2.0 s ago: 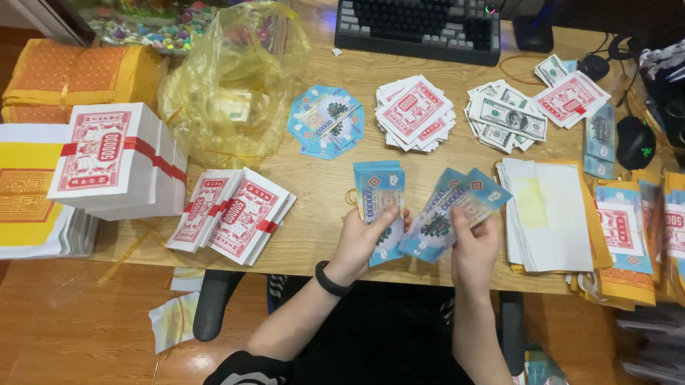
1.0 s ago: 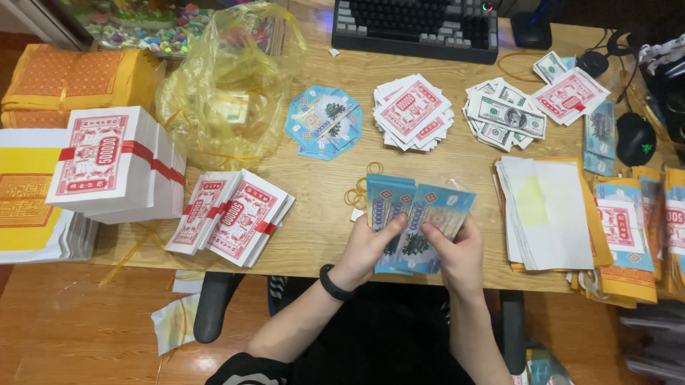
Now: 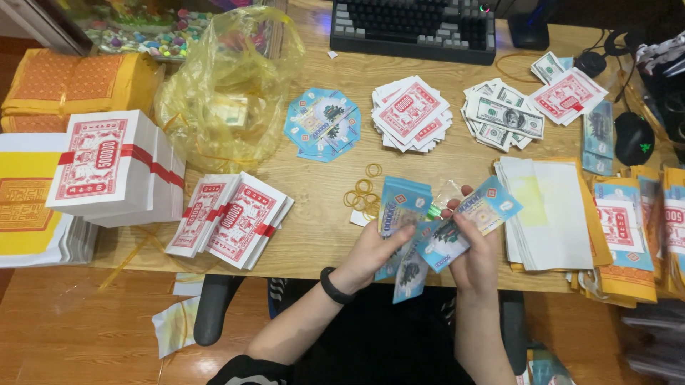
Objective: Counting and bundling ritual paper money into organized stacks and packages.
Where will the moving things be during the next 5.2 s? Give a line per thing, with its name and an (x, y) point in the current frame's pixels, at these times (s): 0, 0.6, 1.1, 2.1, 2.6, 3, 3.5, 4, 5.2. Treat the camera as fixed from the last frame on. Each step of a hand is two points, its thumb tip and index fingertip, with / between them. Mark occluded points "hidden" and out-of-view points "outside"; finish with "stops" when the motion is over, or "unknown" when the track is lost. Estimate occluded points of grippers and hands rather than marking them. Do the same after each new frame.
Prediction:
thick stack of blue paper money: (400, 225) (367, 205) (378, 213) (385, 219) (394, 224) (396, 222) (397, 228) (396, 230) (331, 198)
small batch of blue paper money: (469, 224) (522, 233) (439, 240) (486, 232) (443, 265) (434, 257) (414, 247) (441, 236) (400, 163)
left hand: (421, 222)/(417, 215) (393, 208)/(382, 197) (406, 222)/(393, 205) (405, 220)/(404, 216) (408, 230)/(406, 218) (403, 228)/(395, 225) (410, 230)/(402, 219) (411, 234)/(411, 217) (353, 191)/(342, 179)
right hand: (456, 217)/(466, 191) (511, 226)/(517, 207) (434, 234)/(438, 218) (480, 230)/(482, 206) (405, 266)/(395, 238) (398, 265)/(408, 228) (397, 259)/(407, 215) (420, 239)/(427, 199) (407, 164)/(417, 148)

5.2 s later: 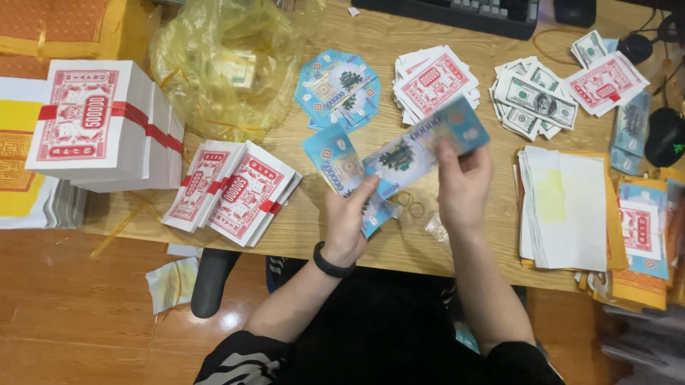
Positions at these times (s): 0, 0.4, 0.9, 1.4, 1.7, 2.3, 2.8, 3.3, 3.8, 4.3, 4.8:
thick stack of blue paper money: (348, 180) (258, 140) (293, 128) (378, 179) (411, 196) (405, 199) (399, 201) (405, 201) (397, 201) (407, 205) (403, 204)
small batch of blue paper money: (426, 147) (366, 71) (336, 89) stops
small batch of blue paper money: hidden hidden hidden hidden (427, 205) (451, 214) (450, 222) (460, 209) (446, 216) (466, 217) (462, 219)
left hand: (374, 175)/(361, 159) (272, 137)/(279, 130) (307, 124)/(322, 121) (407, 181)/(396, 175) (430, 191)/(427, 188) (428, 202)/(422, 196) (439, 217)/(425, 199) (427, 206)/(424, 198) (438, 214)/(424, 198) (432, 194)/(428, 196) (432, 199)/(428, 193)
right hand: (439, 150)/(452, 133) (371, 49)/(394, 27) (343, 51)/(364, 16) (389, 204)/(396, 167) (421, 208)/(432, 187) (442, 215)/(447, 211) (440, 224)/(445, 210) (462, 209)/(462, 203) (429, 220)/(453, 192) (443, 210)/(453, 197) (437, 215)/(445, 206)

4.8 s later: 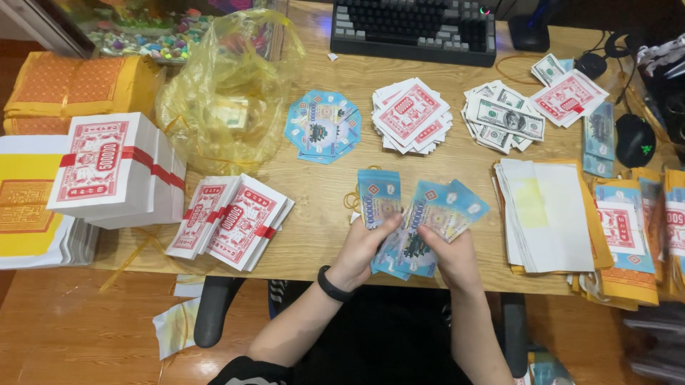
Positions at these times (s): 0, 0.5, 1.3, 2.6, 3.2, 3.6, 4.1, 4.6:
thick stack of blue paper money: (380, 216) (386, 221) (396, 234) (401, 237) (398, 231) (380, 223) (323, 188) (245, 172)
small batch of blue paper money: (439, 227) (478, 235) (434, 242) (451, 240) (428, 252) (450, 230) (389, 176) (330, 112)
left hand: (404, 209)/(403, 204) (402, 214)/(405, 215) (407, 231)/(410, 222) (416, 230)/(420, 229) (405, 230)/(406, 224) (401, 216)/(400, 206) (353, 191)/(338, 179) (257, 164)/(257, 158)
right hand: (415, 225)/(423, 217) (471, 231)/(450, 215) (413, 240)/(421, 209) (415, 241)/(445, 207) (393, 246)/(412, 221) (419, 225)/(433, 210) (419, 176)/(416, 183) (358, 118)/(359, 120)

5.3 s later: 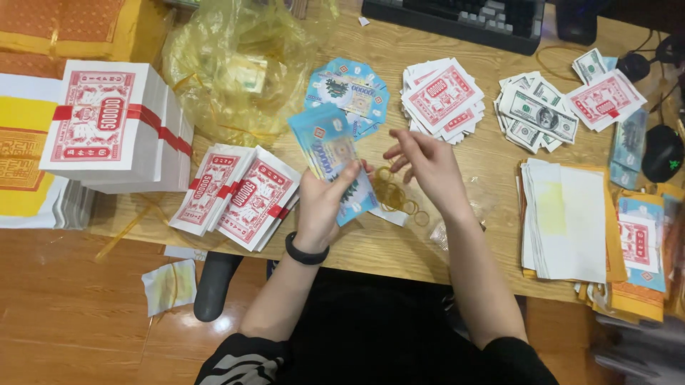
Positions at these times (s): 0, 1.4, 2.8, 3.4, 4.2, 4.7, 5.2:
thick stack of blue paper money: (333, 163) (417, 216) (428, 221) (444, 230) (437, 238) (446, 253) (444, 251)
small batch of blue paper money: hidden (452, 234) (481, 228) (521, 237) (555, 247) (524, 262) (529, 260)
left hand: (358, 163)/(350, 158) (450, 230)/(438, 211) (455, 227)/(447, 215) (465, 259)/(459, 245) (456, 248)/(450, 238) (472, 267)/(467, 253) (464, 260)/(463, 250)
right hand: (400, 131)/(390, 133) (445, 226)/(449, 227) (455, 223)/(472, 214) (510, 236)/(519, 217) (542, 260)/(551, 210) (523, 278)/(548, 217) (524, 266)/(546, 217)

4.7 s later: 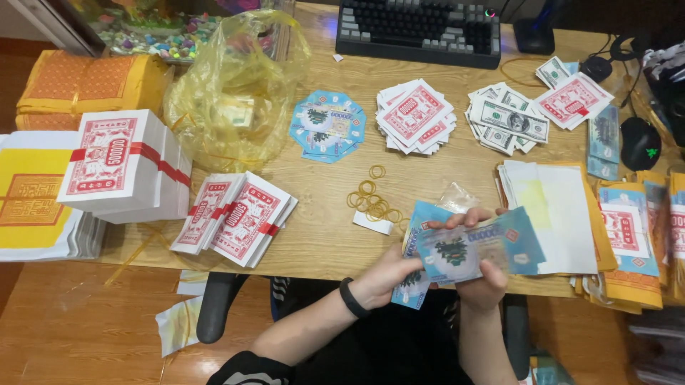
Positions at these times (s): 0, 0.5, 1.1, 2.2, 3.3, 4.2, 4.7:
thick stack of blue paper money: (420, 252) (417, 251) (420, 259) (372, 214) (269, 161) (380, 203) (385, 217)
small batch of blue paper money: (479, 247) (484, 245) (466, 273) (438, 214) (320, 115) (331, 120) (331, 120)
left hand: (444, 263)/(441, 252) (435, 256)/(436, 248) (436, 263)/(438, 257) (404, 220)/(392, 205) (285, 155)/(275, 143) (413, 218)/(404, 204) (419, 228)/(409, 215)
right hand: (484, 264)/(500, 205) (485, 253)/(499, 206) (436, 270)/(469, 235) (458, 214)/(464, 198) (349, 96)/(354, 102) (421, 222)/(425, 223) (420, 223)/(430, 216)

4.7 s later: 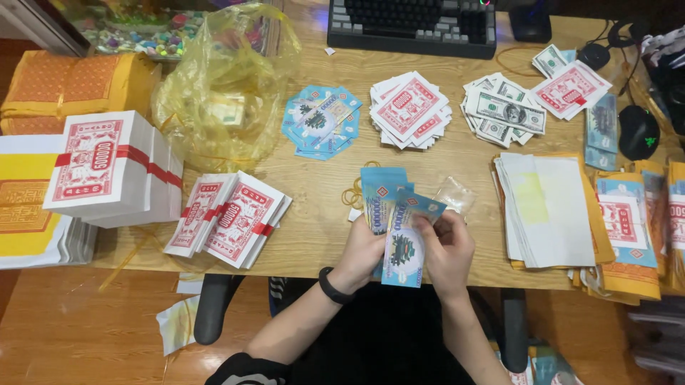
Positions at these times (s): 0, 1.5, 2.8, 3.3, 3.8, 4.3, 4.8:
thick stack of blue paper money: (380, 214) (373, 213) (385, 218) (407, 236) (407, 239) stops
small batch of blue paper money: (409, 237) (414, 227) (480, 237) (501, 232) (470, 248) (462, 254) (468, 262)
left hand: (415, 224)/(404, 211) (411, 221)/(397, 203) (397, 209)/(401, 215) (427, 249)/(421, 233) (426, 241)/(424, 225) (431, 246)/(429, 228) (431, 254)/(435, 232)
right hand: (416, 218)/(426, 211) (405, 221)/(423, 201) (487, 228)/(459, 210) (495, 229)/(511, 188) (451, 256)/(463, 211) (450, 264)/(461, 222) (449, 272)/(458, 234)

